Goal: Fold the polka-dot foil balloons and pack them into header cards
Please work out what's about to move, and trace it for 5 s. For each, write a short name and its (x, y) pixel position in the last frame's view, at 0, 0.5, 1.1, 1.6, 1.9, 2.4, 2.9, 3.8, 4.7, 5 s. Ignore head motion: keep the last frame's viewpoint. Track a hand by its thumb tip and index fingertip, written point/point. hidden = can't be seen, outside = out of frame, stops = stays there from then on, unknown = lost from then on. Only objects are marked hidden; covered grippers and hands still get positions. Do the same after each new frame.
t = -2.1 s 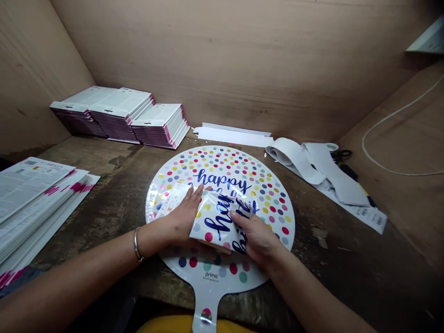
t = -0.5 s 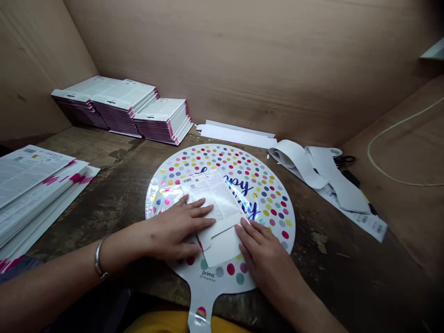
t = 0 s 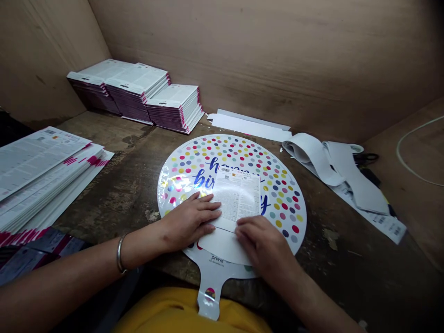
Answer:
white printed header card: (234, 213) (233, 208) (232, 208) (231, 207) (231, 207) (231, 207) (229, 207) (229, 203) (243, 200) (234, 197)
left hand: (214, 231)/(223, 215) (214, 230)/(222, 214) (215, 230)/(223, 214) (215, 230)/(223, 215) (214, 230)/(222, 215) (214, 230)/(223, 215) (210, 226)/(218, 214) (216, 244)/(221, 237) (218, 221)/(203, 180) (233, 221)/(234, 206)
right hand: (241, 228)/(234, 228) (228, 227)/(222, 224) (232, 233)/(224, 235) (230, 230)/(221, 229) (233, 235)/(226, 238) (224, 223)/(223, 228) unknown

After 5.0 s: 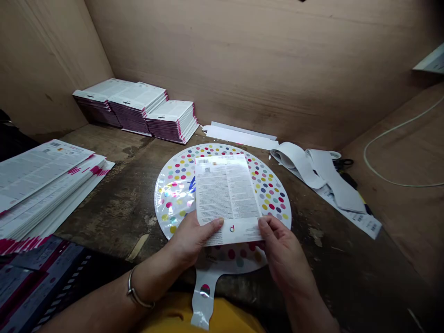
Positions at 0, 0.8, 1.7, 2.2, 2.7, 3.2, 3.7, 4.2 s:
white printed header card: (227, 199) (227, 201) (174, 102) (170, 108) stops
polka-dot happy birthday foil balloon: (191, 190) (191, 190) (191, 190) (191, 190) (229, 194) (229, 195) (231, 191) (237, 170)
left hand: (226, 220)/(227, 207) (227, 221)/(226, 211) (166, 115)/(172, 111) (196, 196)/(208, 177) (206, 262)/(212, 249) (211, 264)/(212, 244) (215, 213)/(209, 220) (212, 253)/(220, 238)
right hand: (257, 220)/(253, 223) (255, 252)/(248, 255) unknown

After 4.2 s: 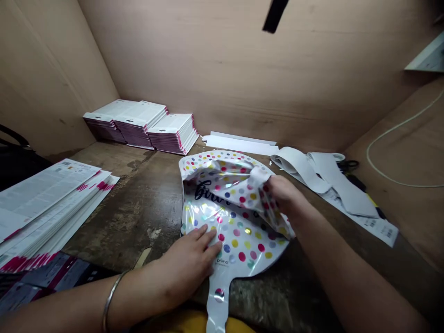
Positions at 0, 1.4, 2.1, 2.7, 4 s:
polka-dot happy birthday foil balloon: (234, 180) (263, 151) (227, 211) (224, 201) (227, 187)
left hand: (214, 267)/(223, 250) (213, 194)/(199, 161) (171, 227)/(182, 223) (174, 210)/(184, 210) (177, 181)/(172, 186)
right hand: (255, 177)/(250, 187) (267, 165)/(265, 162) (277, 270)/(255, 249) (272, 220)/(261, 206) (278, 198)/(281, 206)

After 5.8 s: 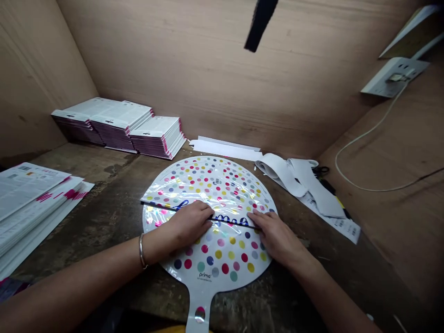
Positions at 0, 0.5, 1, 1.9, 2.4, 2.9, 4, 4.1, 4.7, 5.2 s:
polka-dot happy birthday foil balloon: (211, 196) (221, 216) (200, 242) (207, 235) (200, 203) (199, 205) (201, 202) (200, 204) stops
left hand: (215, 223)/(218, 218) (206, 226)/(214, 221) unknown
right hand: (264, 231)/(248, 214) (243, 292)/(228, 246) (245, 247)/(235, 225) (241, 227)/(234, 225) (231, 206)/(239, 217) (233, 207)/(234, 211) (222, 214)/(227, 200) (220, 212)/(221, 198) (207, 219)/(205, 204) (210, 221)/(208, 205)

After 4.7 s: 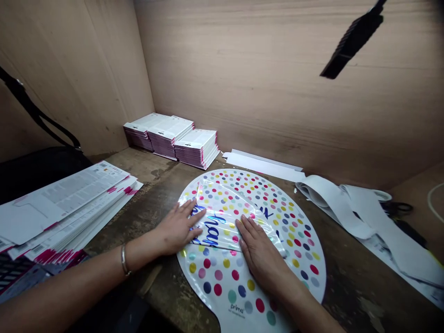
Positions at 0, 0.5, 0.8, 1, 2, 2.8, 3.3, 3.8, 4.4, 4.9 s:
polka-dot happy birthday foil balloon: (228, 222) (230, 220) (247, 219) (268, 187) (240, 230) (244, 232) (253, 234) (251, 230) (253, 232) (251, 235)
left hand: (202, 232)/(208, 212) (220, 195)/(212, 194) (235, 192)/(230, 192) (238, 187)/(239, 182) (210, 222)/(209, 218) (237, 231)/(242, 214) stops
right hand: (240, 239)/(237, 221) (243, 243)/(240, 223) (267, 205)/(271, 187) (293, 200)/(284, 196) (270, 242)/(275, 256) (269, 240)/(268, 242) (301, 242)/(297, 233) (288, 261)/(288, 264) (293, 274)/(278, 254) (251, 223)/(254, 207)

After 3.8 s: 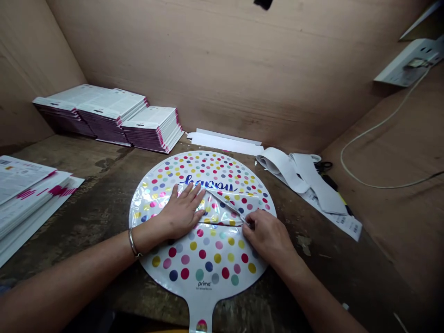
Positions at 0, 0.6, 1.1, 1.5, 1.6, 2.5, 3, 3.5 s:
polka-dot happy birthday foil balloon: (216, 205) (218, 207) (216, 210) (219, 203) (220, 206) (213, 213) (209, 212) (211, 216)
right hand: (247, 224)/(248, 226) (250, 234)/(240, 221) (216, 199)/(218, 184) (220, 200)/(220, 203) (220, 201)/(219, 206) (227, 224)/(223, 229) (226, 222)/(230, 225) (218, 243)/(216, 210)

